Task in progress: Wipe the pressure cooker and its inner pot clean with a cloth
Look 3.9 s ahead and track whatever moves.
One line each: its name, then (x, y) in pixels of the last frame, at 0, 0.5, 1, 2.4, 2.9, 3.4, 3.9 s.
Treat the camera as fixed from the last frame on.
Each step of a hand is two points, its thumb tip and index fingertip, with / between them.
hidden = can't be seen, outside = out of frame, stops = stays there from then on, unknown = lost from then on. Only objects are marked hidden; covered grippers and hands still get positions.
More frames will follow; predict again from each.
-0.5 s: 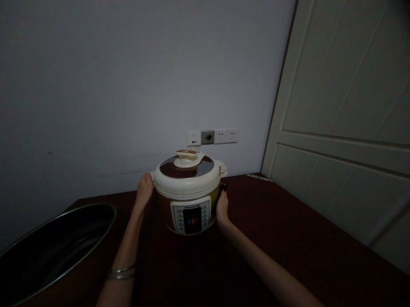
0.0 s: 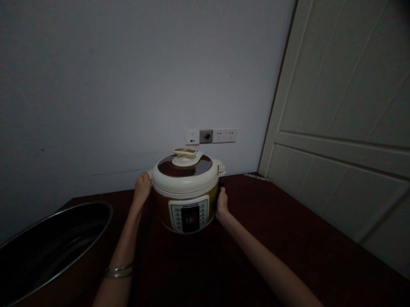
hinged pressure cooker lid: (185, 170) (185, 170) (185, 170) (184, 171) (186, 172) (185, 168) (196, 146)
black power cord: (221, 185) (221, 196) (214, 217) hidden hidden hidden hidden
right hand: (221, 187)/(213, 186) (219, 192)/(212, 192) (212, 212)/(211, 208) (178, 154)/(176, 148) (174, 157)/(173, 153) (176, 152)/(173, 142) (195, 127)/(197, 119)

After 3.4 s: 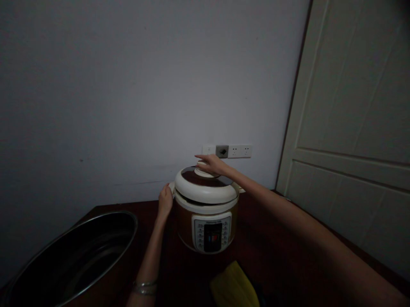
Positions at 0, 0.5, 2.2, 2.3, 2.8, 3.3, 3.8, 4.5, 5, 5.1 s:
hinged pressure cooker lid: (206, 182) (217, 161) (268, 151) stops
metal inner pot: (76, 265) (76, 265) (76, 265) (76, 265) (76, 265) (76, 265) (76, 265) (86, 273) (83, 273) (79, 276)
yellow cloth: (234, 287) (234, 287) (234, 287) (234, 287) (234, 287) (244, 271) (253, 257) stops
left hand: (168, 187)/(174, 184) (167, 187)/(172, 183) (167, 186)/(171, 182) (167, 186)/(171, 182) (166, 183)/(162, 175) (126, 197)/(135, 185) (15, 255)/(20, 260) (49, 256)/(46, 264) (44, 260)/(44, 264) (35, 264)/(32, 268)
right hand: (197, 166)/(194, 156) (217, 142)/(217, 136) (277, 150)/(272, 150) (277, 154)/(272, 153) (266, 279)/(250, 261) unknown

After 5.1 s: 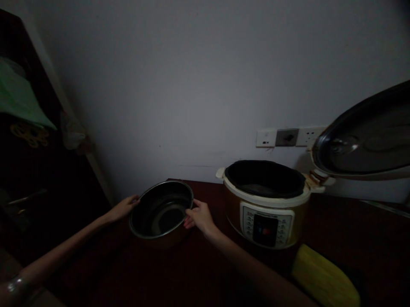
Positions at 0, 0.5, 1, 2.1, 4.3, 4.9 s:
white and gold pressure cooker: (265, 206) (265, 206) (265, 206) (265, 206) (259, 199) (259, 197)
metal inner pot: (162, 215) (184, 266) outside outside (269, 289) (269, 289)
left hand: (144, 200)/(143, 201) (150, 229)/(143, 234) (209, 279)/(193, 278) (225, 293)/(207, 289) (220, 169)/(222, 176) (221, 167)/(223, 174)
right hand: (184, 209)/(186, 201) (237, 246)/(230, 234) outside/(311, 277) outside/(332, 282) (302, 185)/(303, 186) (300, 182)/(299, 180)

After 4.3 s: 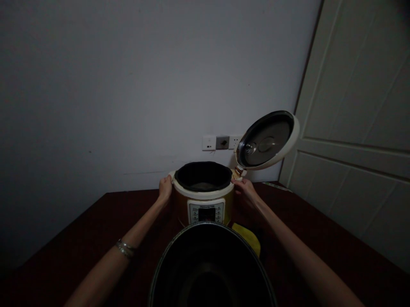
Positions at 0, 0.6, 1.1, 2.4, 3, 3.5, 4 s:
metal inner pot: (211, 271) (211, 271) (211, 271) (211, 271) (216, 299) (220, 268) (221, 269)
yellow cloth: (248, 239) (248, 239) (248, 239) (267, 251) (280, 271) stops
left hand: (170, 175)/(173, 182) (172, 173)/(173, 179) (172, 170)/(174, 177) (173, 205)/(163, 219) (173, 258)/(158, 275) (182, 242)/(170, 254) (184, 243)/(172, 255)
right hand: (231, 180)/(232, 181) (230, 178)/(230, 176) (227, 174)/(229, 175) (266, 250)/(259, 241) (254, 261)/(244, 243) (251, 236)/(242, 228) unknown

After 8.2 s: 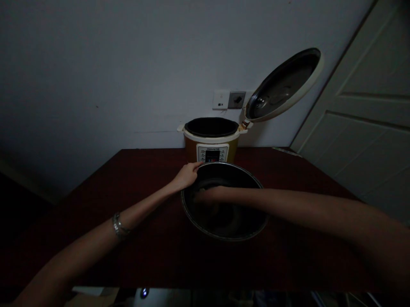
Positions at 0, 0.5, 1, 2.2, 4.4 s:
yellow cloth: hidden hidden (214, 223) hidden (244, 196)

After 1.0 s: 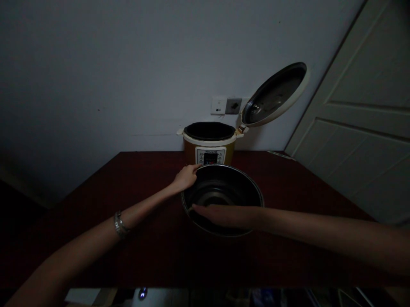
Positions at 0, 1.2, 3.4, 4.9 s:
yellow cloth: (211, 223) hidden (240, 197) hidden

